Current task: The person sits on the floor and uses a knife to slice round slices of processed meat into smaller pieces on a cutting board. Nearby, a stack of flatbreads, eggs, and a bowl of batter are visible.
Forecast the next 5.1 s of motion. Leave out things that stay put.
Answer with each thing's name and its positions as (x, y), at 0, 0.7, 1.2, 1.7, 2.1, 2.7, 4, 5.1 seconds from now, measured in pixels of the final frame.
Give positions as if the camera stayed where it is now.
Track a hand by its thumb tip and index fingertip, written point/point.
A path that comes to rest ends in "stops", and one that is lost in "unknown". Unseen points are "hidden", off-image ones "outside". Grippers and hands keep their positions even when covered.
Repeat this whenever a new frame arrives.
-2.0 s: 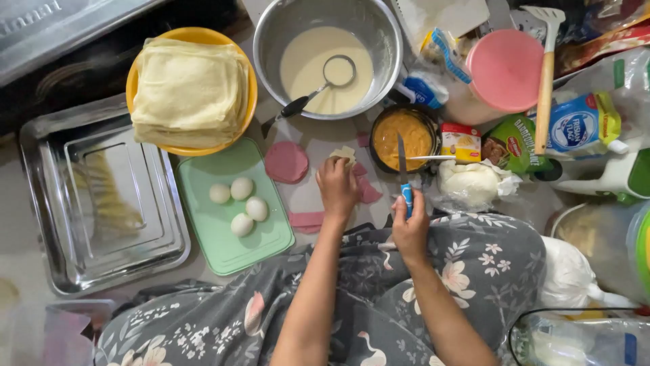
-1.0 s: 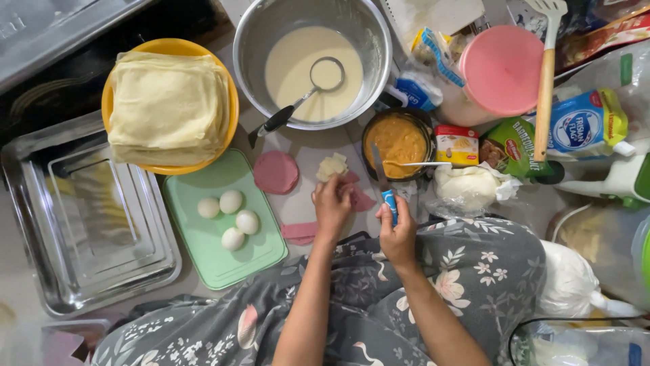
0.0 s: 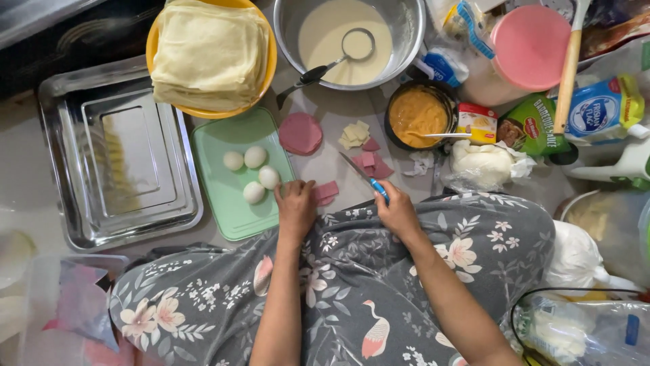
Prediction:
blue-handled knife: (367, 177) (350, 182) (348, 182) (348, 186) (359, 195) (340, 194) (374, 176) (400, 166)
rectangular strip of pink meat: (324, 190) (325, 169) (325, 169) (327, 170) (328, 170) (329, 170) (334, 166) (361, 148)
left hand: (310, 199)/(312, 184) (322, 187)/(308, 165) (321, 186)/(305, 164) (321, 182)/(308, 163) (322, 183)/(310, 166) (323, 187)/(309, 168) (331, 179)/(323, 158) (371, 149)/(354, 134)
right hand: (376, 194)/(373, 185) (362, 198)/(361, 189) (359, 198)/(358, 190) (361, 204)/(361, 196) (372, 216)/(372, 208) (351, 212)/(352, 201) (384, 195)/(381, 189) (401, 177)/(398, 171)

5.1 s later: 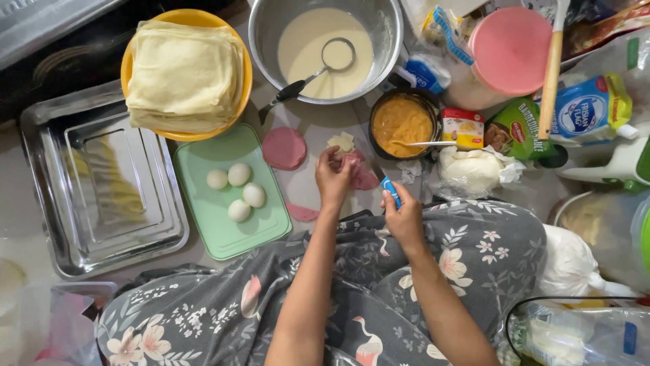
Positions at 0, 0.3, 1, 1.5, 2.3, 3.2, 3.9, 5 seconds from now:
blue-handled knife: (384, 180) (384, 177) (380, 181) (367, 184) (344, 197) (336, 203) (351, 214) (381, 187)
curved end piece of pink meat: (302, 213) (302, 213) (302, 213) (309, 219) (310, 191) (308, 190) (311, 190) (346, 183)
left hand: (356, 162)/(339, 148) (352, 163)/(346, 153) (359, 184)/(354, 171) (309, 226)/(311, 201) (319, 202)/(299, 179) (317, 199)/(299, 179) (316, 197)/(302, 180) (358, 202)/(360, 194)
right hand: (386, 192)/(383, 185) (390, 191)/(391, 184) (390, 199)/(390, 193) (377, 202)/(376, 192) (357, 215)/(357, 206) (349, 222)/(350, 212) (364, 231)/(364, 224) (385, 198)/(382, 192)

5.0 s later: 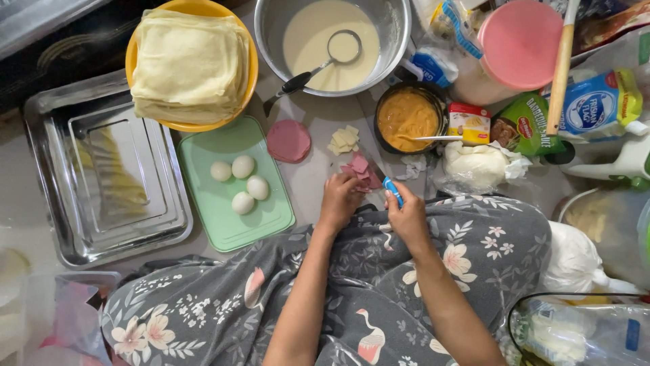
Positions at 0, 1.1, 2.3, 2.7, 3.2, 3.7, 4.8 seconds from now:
blue-handled knife: (385, 180) (352, 179) (354, 181) (349, 185) (341, 187) stops
round slice of pink meat: (288, 140) (290, 140) (318, 175) (318, 177) (325, 181) stops
left hand: (362, 196)/(364, 187) (284, 144)/(272, 133) (315, 196)/(296, 172) (324, 199)/(295, 167) (335, 197)/(304, 164) (336, 203)/(295, 168) (333, 201)/(297, 166)
right hand: (389, 192)/(386, 185) (362, 195)/(360, 188) (364, 197)/(361, 190) (359, 200)/(358, 193) (351, 206)/(351, 197) stops

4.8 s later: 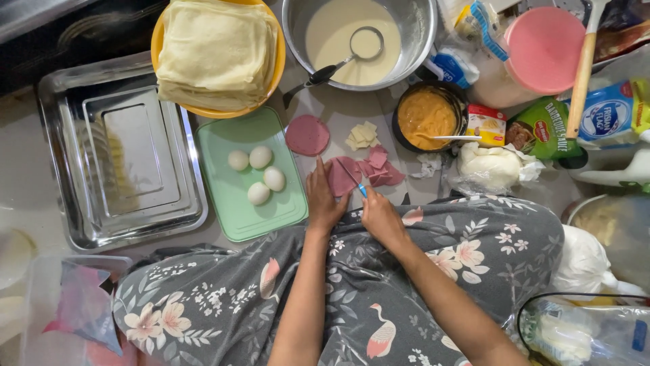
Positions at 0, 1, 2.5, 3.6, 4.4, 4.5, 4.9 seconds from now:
blue-handled knife: (354, 181) (348, 191) (346, 191) (378, 180) stops
left hand: (351, 194)/(318, 157) (341, 199)/(307, 165) (341, 199)/(311, 165) (341, 181)/(323, 151) (321, 188)/(317, 168) (336, 185)/(336, 157) (345, 186)/(342, 153)
right hand: (365, 200)/(365, 190) (359, 213)/(359, 200) (358, 211)/(357, 203) (388, 199)/(386, 192) stops

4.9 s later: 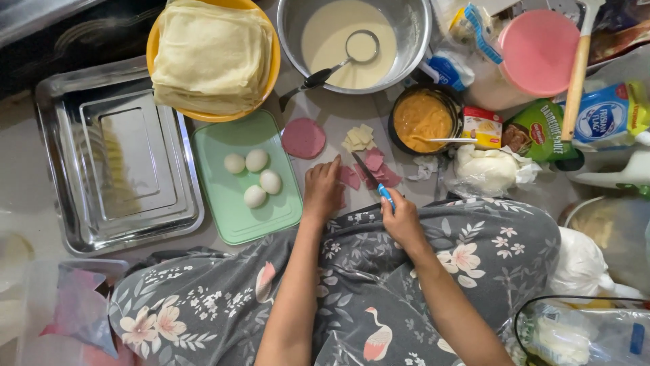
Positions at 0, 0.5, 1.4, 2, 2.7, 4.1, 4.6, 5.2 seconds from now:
blue-handled knife: (374, 180) (364, 188) (354, 185) (357, 197) (346, 193) (399, 181) stops
round slice of pink meat: (348, 176) (348, 179) (343, 172) (339, 174) (337, 174) (352, 169) (354, 170) (361, 159)
left hand: (342, 190)/(338, 157) (346, 188)/(338, 159) (341, 180)/(326, 156) (335, 189)/(315, 165) (333, 186)/(316, 164) (352, 183)/(350, 159) (347, 178)/(349, 154) (358, 161)/(351, 145)
right hand: (384, 198)/(381, 192) (374, 207)/(373, 199) (364, 203)/(364, 195) (369, 218)/(369, 208) (358, 212)/(358, 202) (402, 194)/(398, 188) (405, 191)/(402, 184) (404, 190)/(400, 183)

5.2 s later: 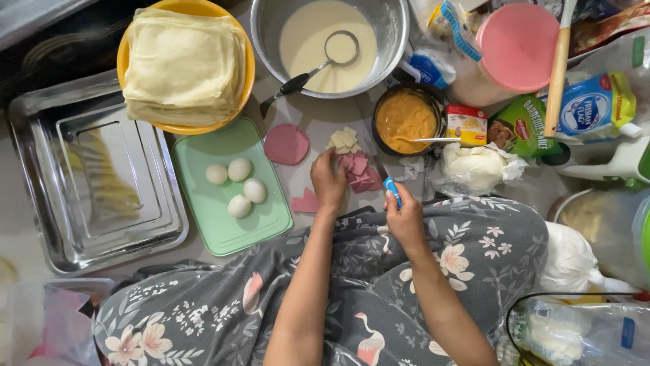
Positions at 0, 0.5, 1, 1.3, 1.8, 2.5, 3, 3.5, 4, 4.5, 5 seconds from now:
blue-handled knife: (388, 181) (367, 179) (362, 185) (348, 188) (339, 191) (336, 191) (348, 206) (331, 200) (330, 198) (333, 204) (360, 191)
rectangular strip of pink meat: (304, 204) (314, 206) (311, 199) (315, 180) (314, 179) (316, 179) stops
left hand: (343, 165)/(334, 148) (314, 214)/(305, 182) (305, 209)/(296, 181) (316, 190)/(301, 164) (315, 196)/(291, 170) (316, 193)/(293, 167) (317, 192)/(293, 170) (315, 195)/(290, 171) (314, 194)/(290, 171) (314, 193)/(291, 171) (318, 194)/(304, 169)
right hand: (389, 193)/(385, 185) (376, 197)/(372, 190) (371, 203)/(367, 196) (361, 207)/(359, 199) (351, 209)/(351, 200) (350, 210)/(348, 199) (361, 229)/(363, 219) (343, 220)/(344, 208) (342, 218)/(342, 207) (346, 223)/(348, 214) (369, 210)/(368, 205)

